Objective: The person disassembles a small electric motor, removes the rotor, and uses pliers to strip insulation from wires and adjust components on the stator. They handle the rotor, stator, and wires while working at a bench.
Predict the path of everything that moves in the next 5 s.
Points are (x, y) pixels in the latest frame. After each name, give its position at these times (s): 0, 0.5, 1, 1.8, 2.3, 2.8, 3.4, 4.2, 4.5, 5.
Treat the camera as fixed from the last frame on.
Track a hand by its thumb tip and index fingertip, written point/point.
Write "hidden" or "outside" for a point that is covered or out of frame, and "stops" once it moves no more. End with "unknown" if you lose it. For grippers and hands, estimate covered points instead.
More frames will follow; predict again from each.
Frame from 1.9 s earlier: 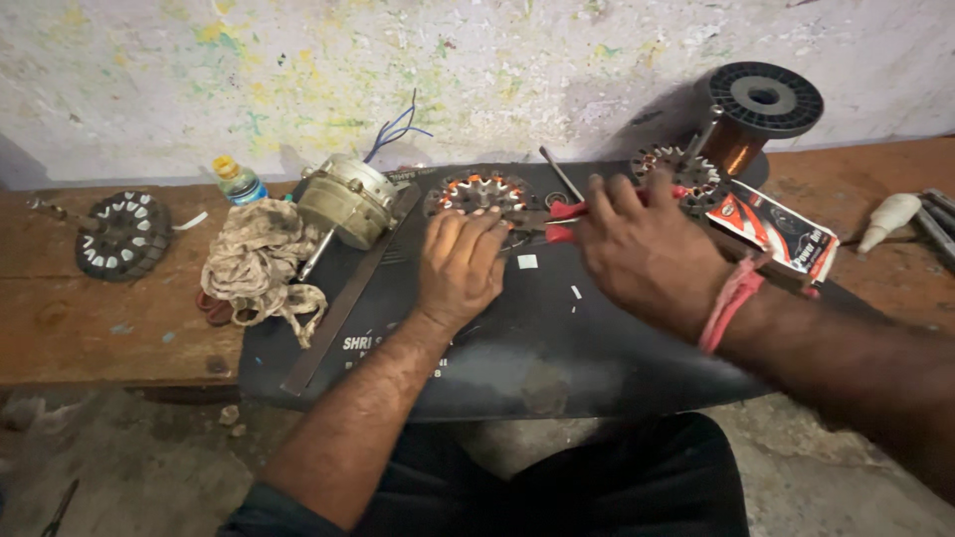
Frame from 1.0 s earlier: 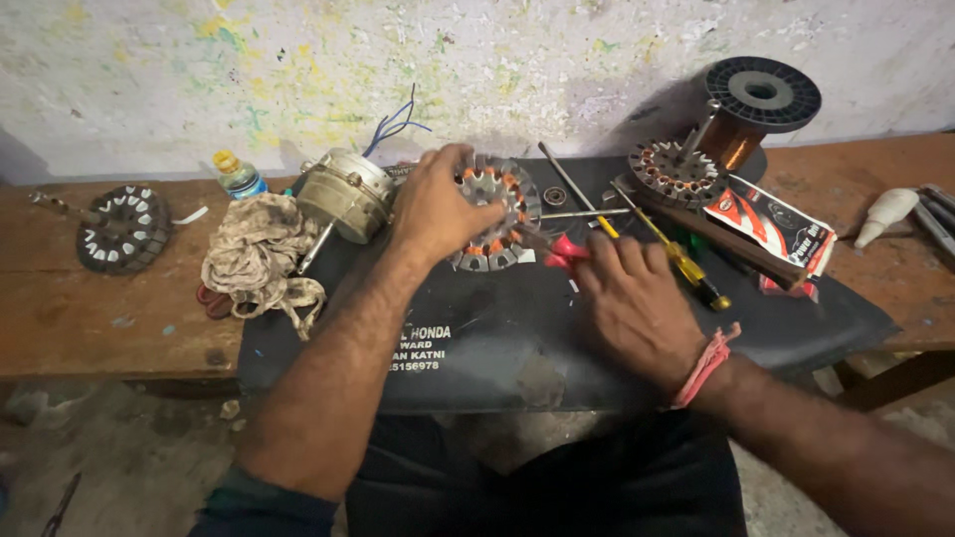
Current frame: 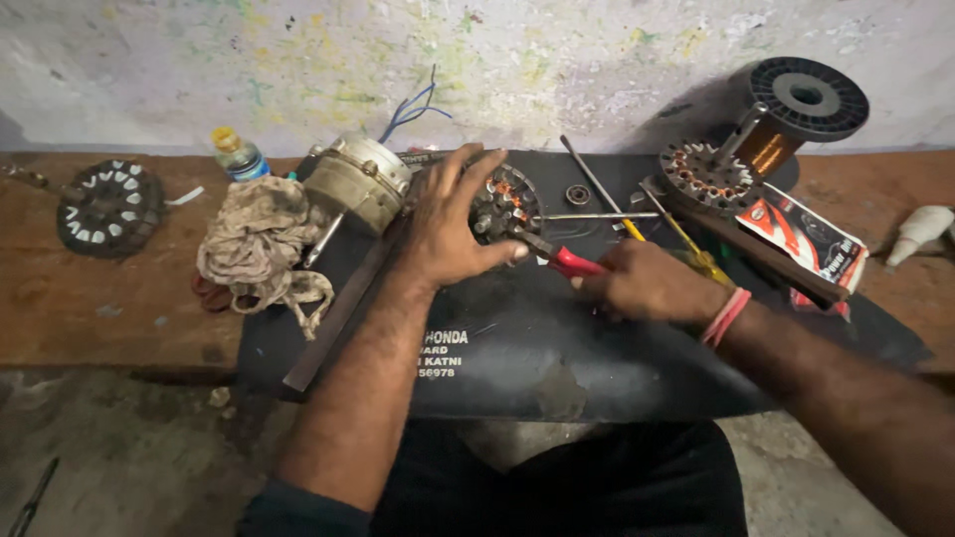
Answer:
red-handled pliers: (569, 261) (574, 265) (578, 266) (577, 270) (581, 268) (591, 255) (583, 264) (584, 268) (581, 267) (576, 269)
left hand: (515, 250)/(501, 154) (516, 254)/(496, 150) (521, 256)/(500, 151) (519, 252)/(507, 152) (518, 257)/(509, 151) (524, 260)/(507, 153) (523, 259)/(508, 152) (523, 256)/(513, 152) (525, 252)/(516, 153) (529, 256)/(521, 154)
right hand: (578, 287)/(602, 301) (583, 294)/(588, 293) (584, 294)/(596, 304) (587, 312)/(598, 288) (594, 294)/(609, 258) (600, 283)/(619, 292) (586, 288)/(607, 302) (598, 297)/(608, 291) (600, 291)/(613, 291) (579, 296)/(594, 290)

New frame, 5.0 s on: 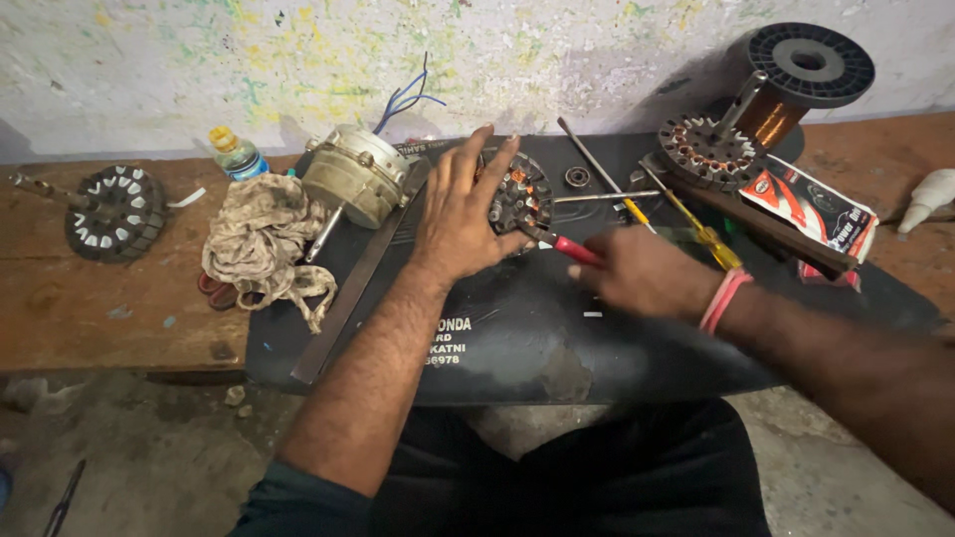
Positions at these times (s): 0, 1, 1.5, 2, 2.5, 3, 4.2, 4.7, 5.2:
right hand: (580, 277)/(596, 271) (603, 258)/(603, 235) (609, 283)/(601, 257) (618, 279)/(602, 256) (622, 281)/(606, 256) (609, 279)/(611, 252) (592, 284)/(605, 266) (587, 284)/(604, 266) (596, 276)/(612, 254)

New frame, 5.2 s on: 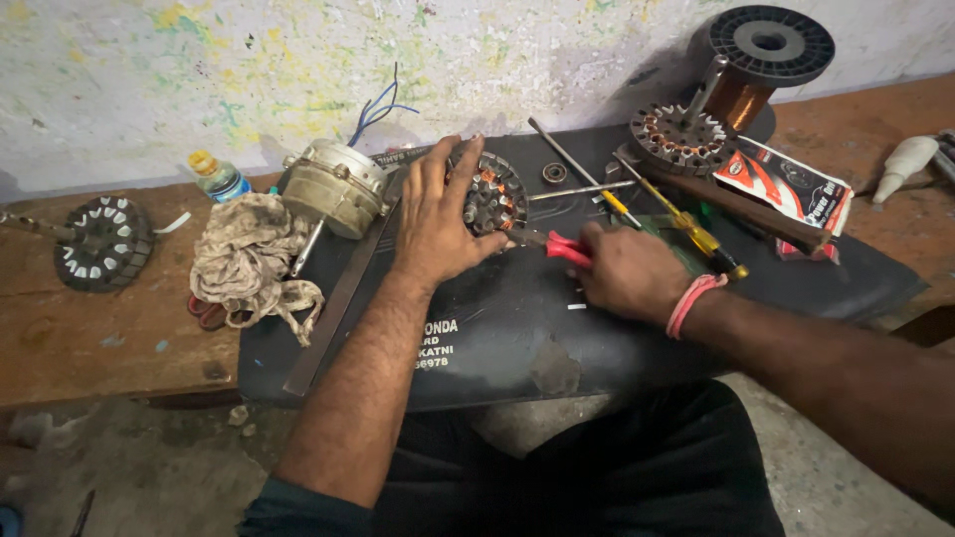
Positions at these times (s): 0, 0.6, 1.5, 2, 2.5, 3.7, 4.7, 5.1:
copper-wound stator with shaft: (483, 197) (482, 198) (476, 204) (473, 207) (462, 197) (439, 197) stops
red-handled pliers: (564, 248) (597, 242) (614, 243) stops
left hand: (502, 242)/(478, 137) (512, 240)/(474, 140) (475, 189)/(471, 142) (475, 198)/(466, 140) (513, 246)/(492, 222) (472, 222)/(463, 224) (471, 219)/(461, 219) (477, 227)/(466, 229)
right hand: (576, 272)/(591, 249) (591, 276)/(613, 231) (507, 239)/(490, 226) (518, 216)/(526, 209) (522, 214)/(530, 214) (536, 223)/(544, 215) (515, 255)/(520, 227) (513, 265)/(498, 211)

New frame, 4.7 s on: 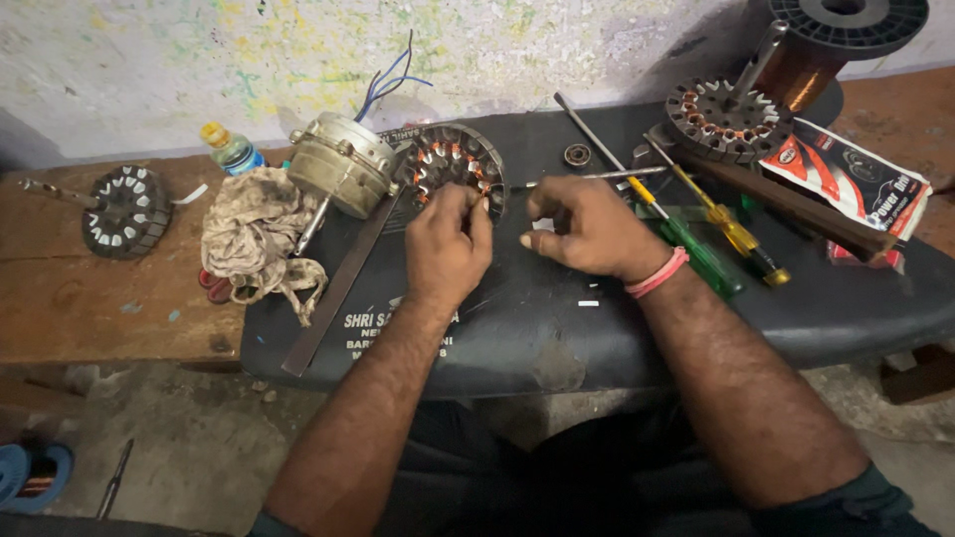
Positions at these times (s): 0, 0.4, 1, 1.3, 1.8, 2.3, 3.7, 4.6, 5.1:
copper-wound stator with shaft: (454, 173) (452, 170) (453, 172) (452, 172) (451, 172) (451, 172) (467, 187) (499, 193) (495, 186)
left hand: (483, 201)/(473, 201) (489, 210)/(477, 212) (487, 207)/(474, 168) (490, 187)/(483, 167) (482, 189)/(475, 190) (473, 189)/(468, 186) (514, 234)/(451, 121) (527, 256)/(497, 137) (519, 233)/(494, 164)
right hand: (529, 243)/(537, 212) (526, 254)/(514, 193) (528, 255)/(512, 192) (527, 256)/(511, 194) (529, 255)/(511, 196) (527, 256)/(511, 195) (551, 184)/(535, 164) (551, 216)/(552, 227) (563, 231)/(566, 226)

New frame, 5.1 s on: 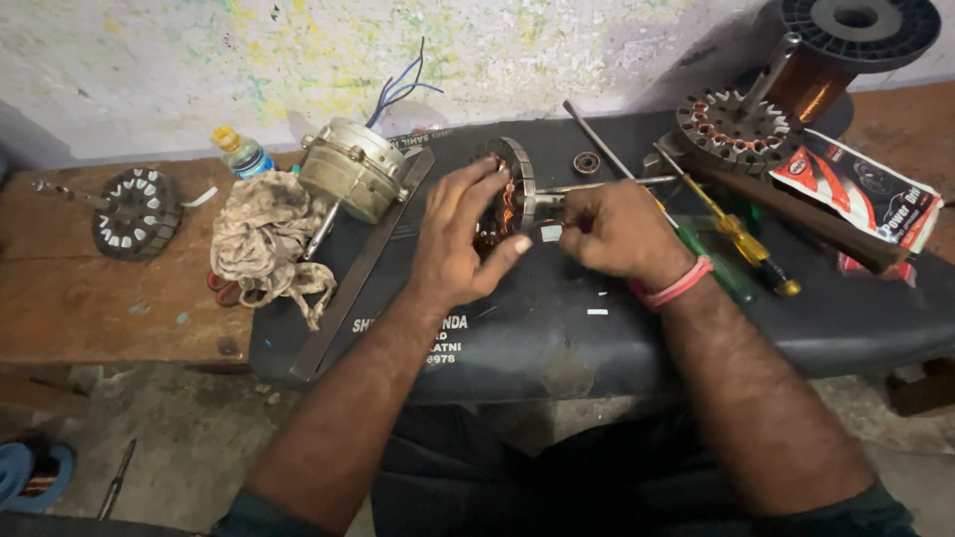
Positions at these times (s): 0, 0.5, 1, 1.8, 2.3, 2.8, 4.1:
left hand: (527, 240)/(503, 171) (500, 212)/(497, 186) (504, 190)/(497, 188) (537, 248)/(507, 203) stops
right hand: (571, 239)/(574, 234) (549, 218)/(549, 195) (538, 205)/(532, 207) (551, 208)/(555, 222) (566, 193)/(557, 173) (544, 213)/(547, 208) (596, 184)/(591, 172)

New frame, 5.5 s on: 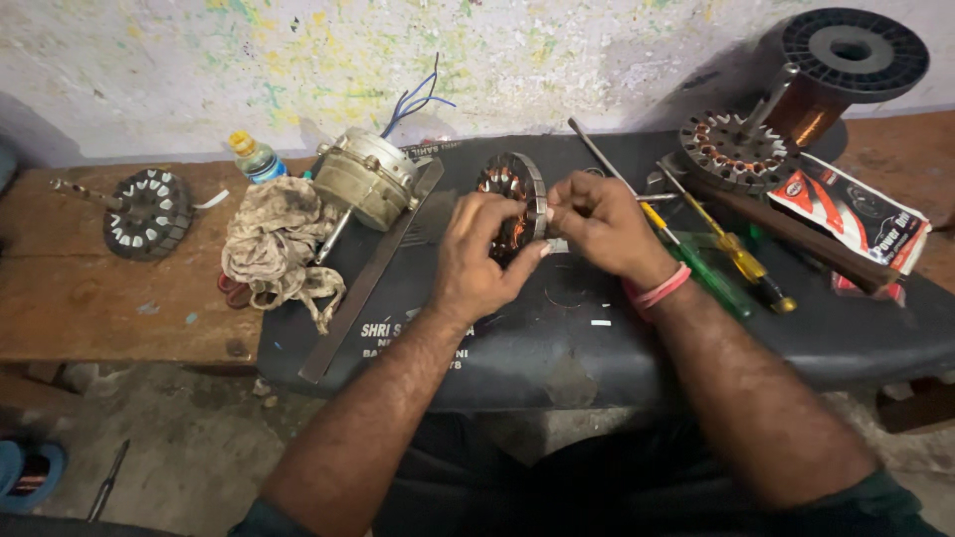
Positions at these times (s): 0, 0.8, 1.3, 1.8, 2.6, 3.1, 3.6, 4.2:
copper-wound stator with shaft: (512, 206) (512, 205) (510, 208) (508, 203) (508, 197) (453, 193) (483, 197) (501, 196)
left hand: (542, 244)/(518, 206) (544, 253)/(517, 211) (545, 250)/(513, 206) (541, 244)/(509, 198) (540, 236)/(471, 140) (495, 221)/(409, 145) (528, 228)/(442, 144) (539, 233)/(462, 144)
right hand: (546, 215)/(550, 211) (563, 204)/(557, 209) (530, 185)/(536, 192) (703, 178)/(708, 188) (549, 342)/(517, 310) (592, 256)/(568, 229) (662, 198)/(653, 166) (640, 293)/(614, 252)

